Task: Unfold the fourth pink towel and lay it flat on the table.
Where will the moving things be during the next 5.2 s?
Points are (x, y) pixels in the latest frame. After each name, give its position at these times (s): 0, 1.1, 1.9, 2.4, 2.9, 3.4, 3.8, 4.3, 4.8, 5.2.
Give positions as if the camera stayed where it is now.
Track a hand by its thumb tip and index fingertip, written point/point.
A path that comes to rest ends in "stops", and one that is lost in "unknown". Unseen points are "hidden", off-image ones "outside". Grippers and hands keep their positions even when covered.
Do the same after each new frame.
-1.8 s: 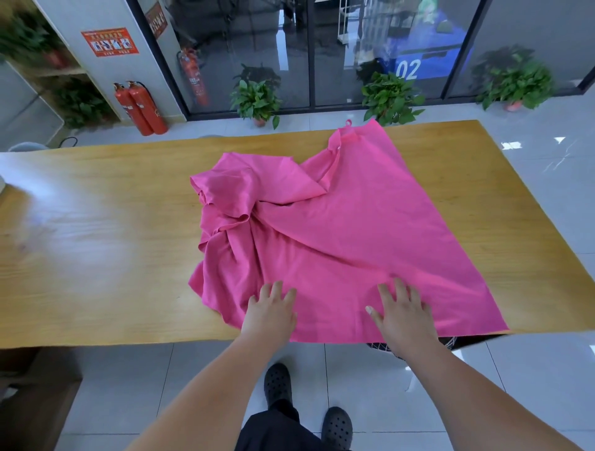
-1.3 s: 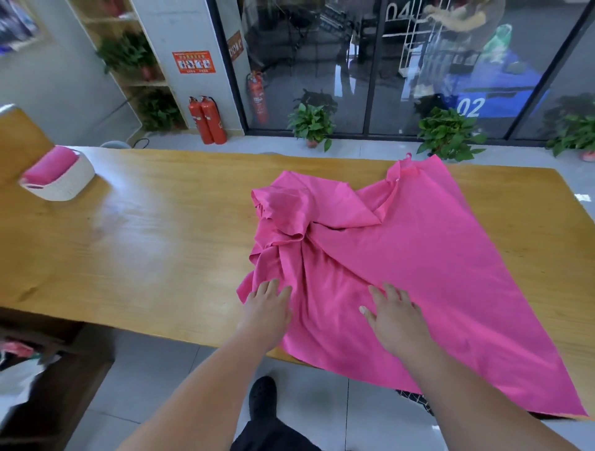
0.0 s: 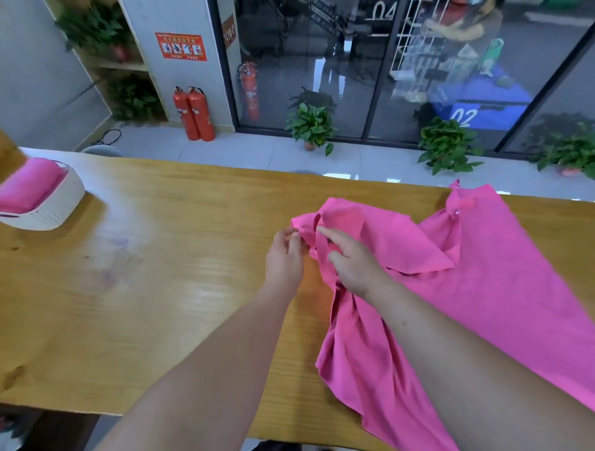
large pink towel: (451, 298) (426, 317) (319, 286) (308, 303) (289, 327) (298, 344) (312, 310) (326, 288) (326, 282) (286, 271)
left hand: (294, 237)/(299, 235) (268, 317)/(275, 286) (188, 267)/(195, 236) (160, 307)/(173, 296) (106, 339)/(122, 323) (93, 366)/(108, 352) (164, 295)/(179, 280) (219, 243)/(233, 222) (233, 259)/(236, 253) (219, 234)/(218, 224)
right hand: (333, 254)/(320, 229) (304, 306)/(283, 297) (243, 263)/(241, 241) (210, 329)/(212, 310) (178, 364)/(185, 336) (185, 378)/(196, 343) (220, 301)/(233, 276) (249, 250)/(257, 231) (272, 242)/(265, 240) (253, 194)/(257, 193)

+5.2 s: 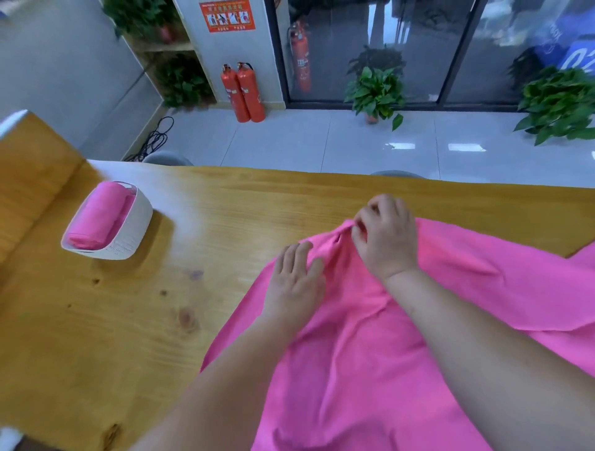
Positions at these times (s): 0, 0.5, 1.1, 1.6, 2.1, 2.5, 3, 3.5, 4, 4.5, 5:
large pink towel: (418, 344) (422, 347) (388, 330) (367, 306) (361, 245) (333, 233) (321, 218) (343, 266) (351, 302) (355, 331) (347, 325)
left hand: (315, 276)/(313, 263) (308, 276)/(309, 258) (306, 256)/(302, 245) (280, 256)/(274, 233) (240, 261)/(234, 242) (211, 249)/(210, 227) (198, 241)/(194, 223) (195, 252)/(194, 233) (151, 362)/(147, 334) outside/(99, 438) outside/(106, 429)
right hand: (359, 227)/(365, 225) (364, 262)/(365, 256) (329, 228)/(331, 225) (305, 207)/(309, 178) (251, 225)/(257, 208) (221, 212)/(230, 189) (208, 190)/(215, 171) (221, 248)/(232, 226) (198, 347)/(214, 312) outside/(211, 427) outside

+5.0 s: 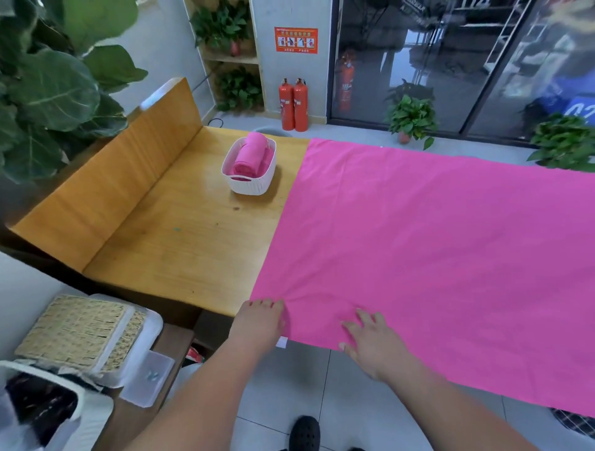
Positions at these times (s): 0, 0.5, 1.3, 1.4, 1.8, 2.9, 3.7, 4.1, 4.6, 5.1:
large pink towel: (446, 256) (473, 260) (473, 260) (473, 260) (473, 260) (501, 270) (471, 263) (465, 260) (457, 261) (440, 248)
left hand: (278, 317)/(278, 299) (309, 303)/(308, 281) outside/(594, 353) outside outside outside outside outside outside outside
right hand: (341, 341)/(346, 319) (363, 340)/(367, 313) outside outside outside outside outside outside outside outside

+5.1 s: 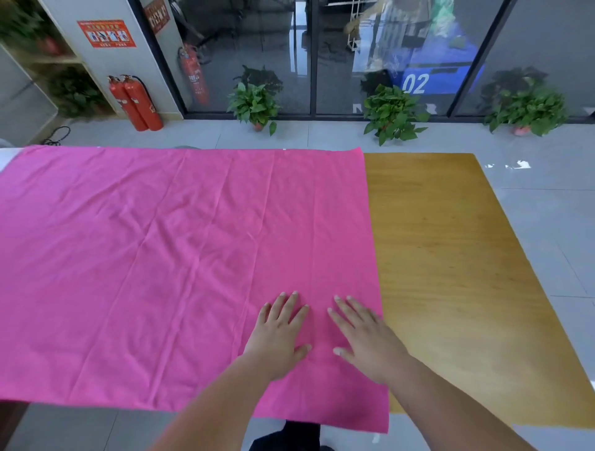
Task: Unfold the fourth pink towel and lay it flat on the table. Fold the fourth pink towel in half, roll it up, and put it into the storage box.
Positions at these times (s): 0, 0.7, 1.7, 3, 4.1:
large pink towel: (167, 265) (167, 265) (167, 265) (167, 265) (147, 272)
left hand: (309, 342)/(305, 302) (264, 399)/(263, 347) outside outside outside
right hand: (334, 342)/(332, 301) (315, 387)/(307, 332) outside outside outside

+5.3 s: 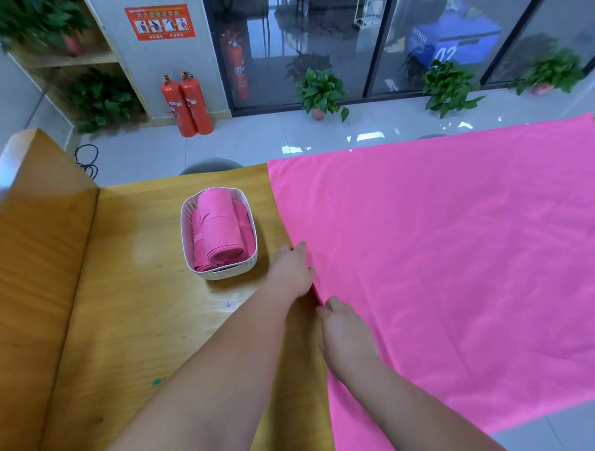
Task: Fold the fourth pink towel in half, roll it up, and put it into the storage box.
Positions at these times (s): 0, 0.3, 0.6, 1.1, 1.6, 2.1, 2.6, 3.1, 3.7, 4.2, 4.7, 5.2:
large pink towel: (446, 265) (454, 264) (460, 267) (519, 255) outside outside outside outside outside outside outside outside
left hand: (311, 267)/(301, 241) (306, 262)/(305, 247) (301, 268)/(295, 241) (379, 222)/(349, 186) (550, 174)/(505, 138) outside outside outside outside outside outside outside
right hand: (328, 331)/(322, 324) (328, 320)/(323, 317) (330, 327)/(321, 319) (424, 284)/(405, 275) outside outside outside outside outside outside outside outside

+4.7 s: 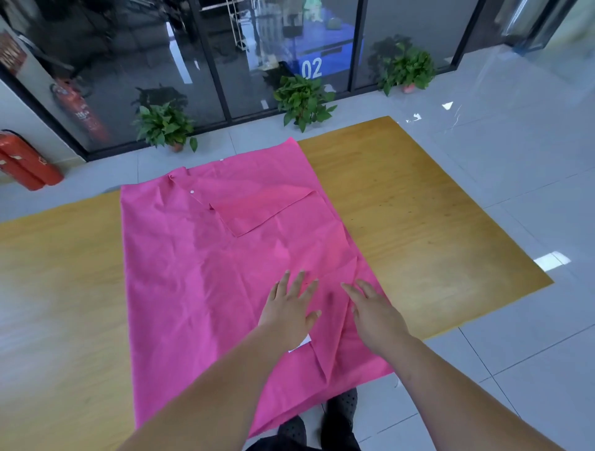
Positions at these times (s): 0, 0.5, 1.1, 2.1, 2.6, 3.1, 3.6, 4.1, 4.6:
large pink towel: (242, 265) (231, 273) (241, 293) (271, 300) (264, 293) (265, 294) (264, 292) (264, 295) (261, 295)
left hand: (316, 307)/(314, 276) (303, 331)/(294, 296) (387, 376)/(391, 330) (283, 392)/(282, 384) (292, 450)/(297, 433) (303, 426)/(311, 439) (276, 418)/(283, 427) (270, 414)/(278, 422) (267, 416)/(278, 423)
right hand: (357, 306)/(345, 280) (353, 346)/(341, 314) (402, 327)/(388, 305) (406, 319)/(399, 309) (423, 368)/(413, 362) (421, 366)/(420, 376) (413, 364)/(415, 360) (401, 344)/(401, 349) (388, 331)/(386, 343)

